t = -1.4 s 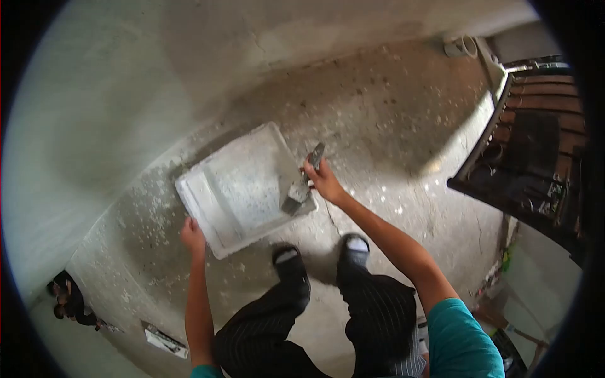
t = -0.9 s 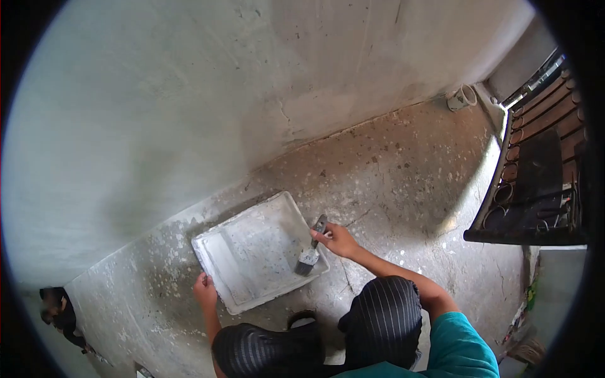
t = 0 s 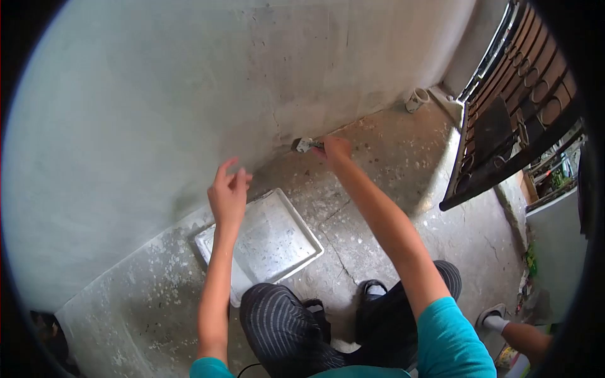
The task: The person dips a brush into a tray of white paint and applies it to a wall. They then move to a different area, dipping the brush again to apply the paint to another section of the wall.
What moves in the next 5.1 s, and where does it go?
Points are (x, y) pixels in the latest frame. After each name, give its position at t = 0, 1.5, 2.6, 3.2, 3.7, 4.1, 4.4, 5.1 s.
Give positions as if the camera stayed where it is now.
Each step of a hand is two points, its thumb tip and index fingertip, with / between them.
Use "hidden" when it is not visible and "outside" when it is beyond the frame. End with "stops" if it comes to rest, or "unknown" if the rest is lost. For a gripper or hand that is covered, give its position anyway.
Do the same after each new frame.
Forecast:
paint-stained flat paintbrush: (306, 145) (297, 148) (302, 121) (329, 65) (321, 155) (325, 94) (334, 73) (331, 109)
left hand: (244, 172)/(237, 161) (265, 153)/(260, 149) (266, 158)/(260, 154) stops
right hand: (319, 135)/(320, 138) (306, 166)/(305, 173) (315, 139)/(314, 142) (349, 86)/(345, 94) (327, 160)/(328, 163) (343, 107)/(343, 112) (349, 98)/(344, 102) (344, 120)/(346, 125)

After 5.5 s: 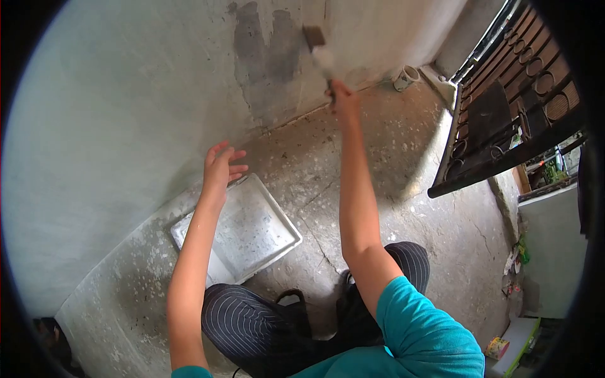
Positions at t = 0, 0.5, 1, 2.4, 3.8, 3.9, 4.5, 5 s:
paint-stained flat paintbrush: (322, 59) (314, 124) (333, 22) (216, 51) (234, 37) (230, 42) (273, 41) hidden
left hand: (230, 149)/(228, 144) (231, 149)/(227, 144) (227, 152)/(223, 146) (190, 168)/(188, 160) (227, 152)/(229, 144) (248, 148)/(255, 142) (318, 174)/(319, 170) (297, 157)/(309, 167)
right hand: (334, 82)/(327, 88) (326, 126)/(329, 130) (348, 50)/(346, 54) (237, 82)/(233, 77) (253, 64)/(269, 69) (249, 59)/(273, 72) (288, 64)/(307, 74) outside

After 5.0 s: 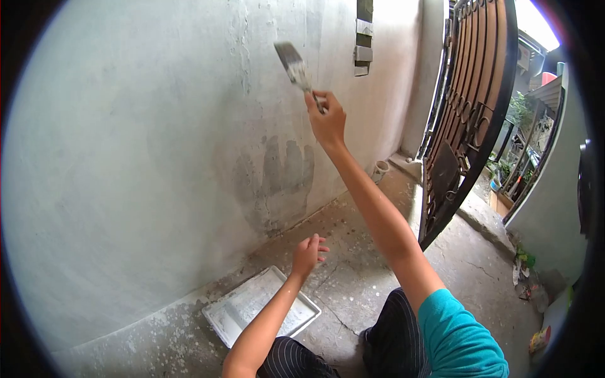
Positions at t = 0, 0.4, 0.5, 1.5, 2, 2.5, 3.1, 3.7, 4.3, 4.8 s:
paint-stained flat paintbrush: (300, 77) (286, 170) (285, 159) (291, 105) (280, 166) (301, 145) (311, 123) (282, 148) (236, 302) (260, 285)
left hand: (317, 234)/(324, 241) (296, 237)/(303, 244) (295, 237)/(301, 244) (292, 241)/(298, 248) (290, 242)/(295, 249) (294, 243)/(300, 250) (284, 248)/(289, 254) (253, 242)/(258, 244) (193, 279)/(191, 280) (207, 270)/(205, 271)
right hand: (307, 100)/(314, 97) (294, 183)/(299, 176) (295, 176)/(299, 167) (301, 131)/(306, 118) (298, 189)/(293, 174) (314, 171)/(315, 157) (314, 152)/(317, 138) (298, 162)/(301, 152) (246, 292)/(242, 291) (269, 276)/(267, 276)

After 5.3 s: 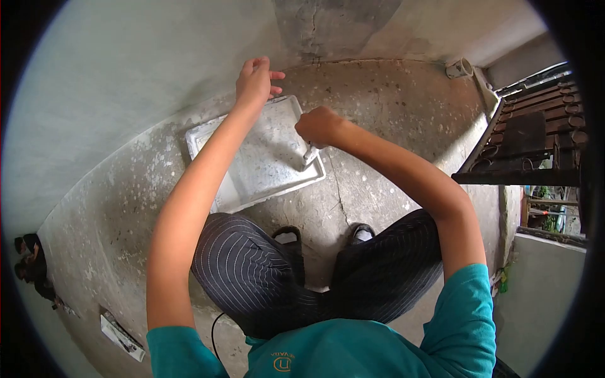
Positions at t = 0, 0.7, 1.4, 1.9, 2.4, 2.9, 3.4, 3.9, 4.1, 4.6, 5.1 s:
paint-stained flat paintbrush: (310, 154) (317, 95) outside outside outside outside outside outside outside hidden (253, 60)
left hand: (266, 57)/(265, 62) (236, 65)/(233, 65) (222, 69)/(223, 71) (227, 69)/(228, 72) (230, 69)/(233, 72) unknown
right hand: (319, 138)/(313, 133) (338, 82)/(343, 85) outside outside outside outside outside outside outside outside (251, 80)/(250, 84)

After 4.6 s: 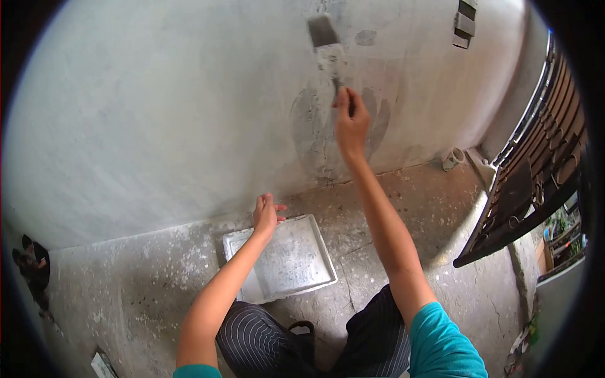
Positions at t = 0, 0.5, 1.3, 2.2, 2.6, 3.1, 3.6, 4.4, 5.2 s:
paint-stained flat paintbrush: (331, 60) (279, 186) (273, 89) (286, 205) (260, 127) (284, 155) (280, 137) (299, 190) (305, 175)
left hand: (268, 193)/(272, 196) (237, 196)/(236, 198) (253, 196)/(252, 197) (259, 195)/(259, 196) (258, 194)/(259, 197) (256, 196)/(257, 199) (259, 192)/(260, 195) stops
right hand: (343, 93)/(342, 93) (278, 202)/(277, 205) (287, 106)/(276, 110) (286, 207)/(283, 210) (271, 141)/(264, 146) (287, 173)/(285, 179) (293, 149)/(288, 156) (302, 200)/(302, 209) (310, 187)/(310, 194)

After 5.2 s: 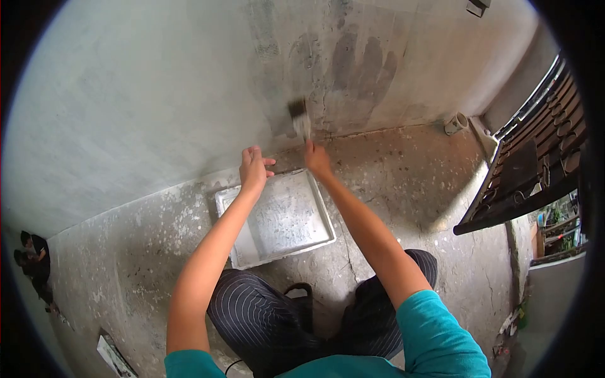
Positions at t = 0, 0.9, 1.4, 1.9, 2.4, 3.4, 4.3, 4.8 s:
paint-stained flat paintbrush: (302, 126) (311, 62) (314, 102) (324, 34) (341, 117) (364, 108) (369, 127) (396, 26)
left hand: (256, 145)/(257, 148) (260, 145)/(260, 148) (268, 141)/(269, 145) (267, 146)/(268, 150) (268, 144)/(271, 148) stops
right hand: (308, 139)/(308, 146) (318, 83)/(311, 98) (322, 110)/(321, 122) (342, 58)/(330, 69) (346, 126)/(344, 135) (372, 114)/(372, 125) (377, 128)/(378, 138) (412, 47)/(403, 50)

